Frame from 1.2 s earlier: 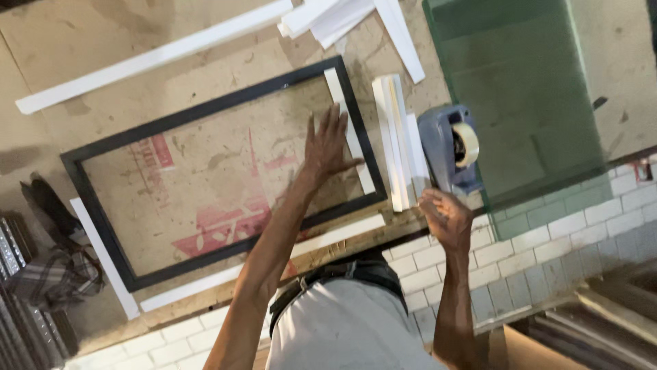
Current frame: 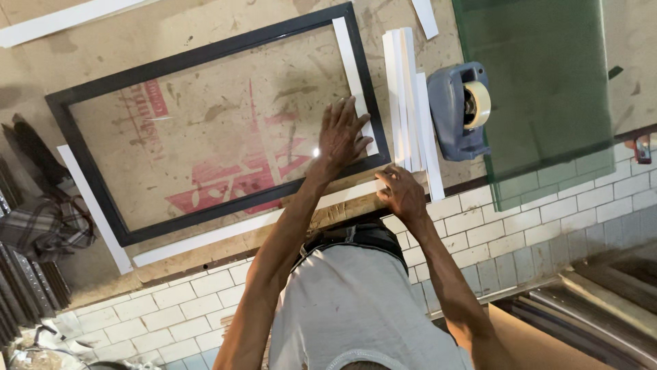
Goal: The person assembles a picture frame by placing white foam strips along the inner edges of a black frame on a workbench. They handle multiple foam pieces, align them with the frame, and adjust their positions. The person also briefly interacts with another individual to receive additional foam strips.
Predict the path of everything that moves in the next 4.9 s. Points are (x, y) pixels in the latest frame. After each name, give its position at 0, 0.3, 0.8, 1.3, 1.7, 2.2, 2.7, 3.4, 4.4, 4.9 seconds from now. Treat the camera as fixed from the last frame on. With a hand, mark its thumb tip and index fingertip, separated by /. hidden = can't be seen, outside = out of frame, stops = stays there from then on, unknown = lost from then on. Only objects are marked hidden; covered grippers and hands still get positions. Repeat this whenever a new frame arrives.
short white foam strip: (355, 86) (355, 86) (355, 86) (355, 86) (355, 86) (355, 86) (355, 86) (355, 86) (360, 86) (340, 92)
long white foam strip: (259, 221) (259, 221) (257, 223) (256, 221) (254, 221) (279, 180) (260, 177) (252, 191) (250, 194) (254, 188)
left hand: (372, 139)/(369, 114) (373, 141)/(370, 113) (377, 144)/(368, 118) (355, 205)/(355, 186) (340, 209)/(338, 190) (240, 199)/(224, 182) (187, 203)/(153, 206) (173, 221)/(144, 221) (173, 227)/(150, 223) (169, 231)/(147, 227)
right hand: (378, 192)/(379, 172) (379, 194)/(378, 176) (382, 194)/(379, 175) (388, 198)/(387, 180) (392, 187)/(389, 181) (419, 128)/(422, 129) (390, 128)/(393, 128) (405, 140)/(405, 130) (363, 109)/(371, 95) (340, 117)/(344, 104)

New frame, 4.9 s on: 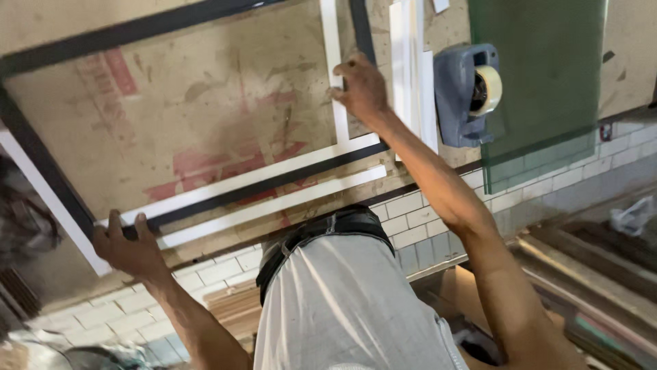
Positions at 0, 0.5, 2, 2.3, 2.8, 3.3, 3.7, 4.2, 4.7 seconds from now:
short white foam strip: (335, 66) (283, 70) (394, 115) stops
long white foam strip: (255, 212) (255, 212) (248, 212) (256, 214) (258, 136) (157, 28) (174, 28) (185, 27) (180, 33)
left hand: (144, 221)/(118, 218) (136, 220)/(115, 217) (268, 215)/(263, 201) (266, 220)/(261, 213) (140, 176)/(134, 170) (48, 64)/(13, 50) (56, 50)/outside (72, 56)/outside (190, 118)/(149, 102)
right hand: (331, 92)/(336, 78) (291, 99)/(297, 74) (374, 180)/(367, 162) (377, 190)/(378, 177) (397, 83)/(394, 79) outside outside (420, 47)/(429, 36) (404, 172)/(413, 164)

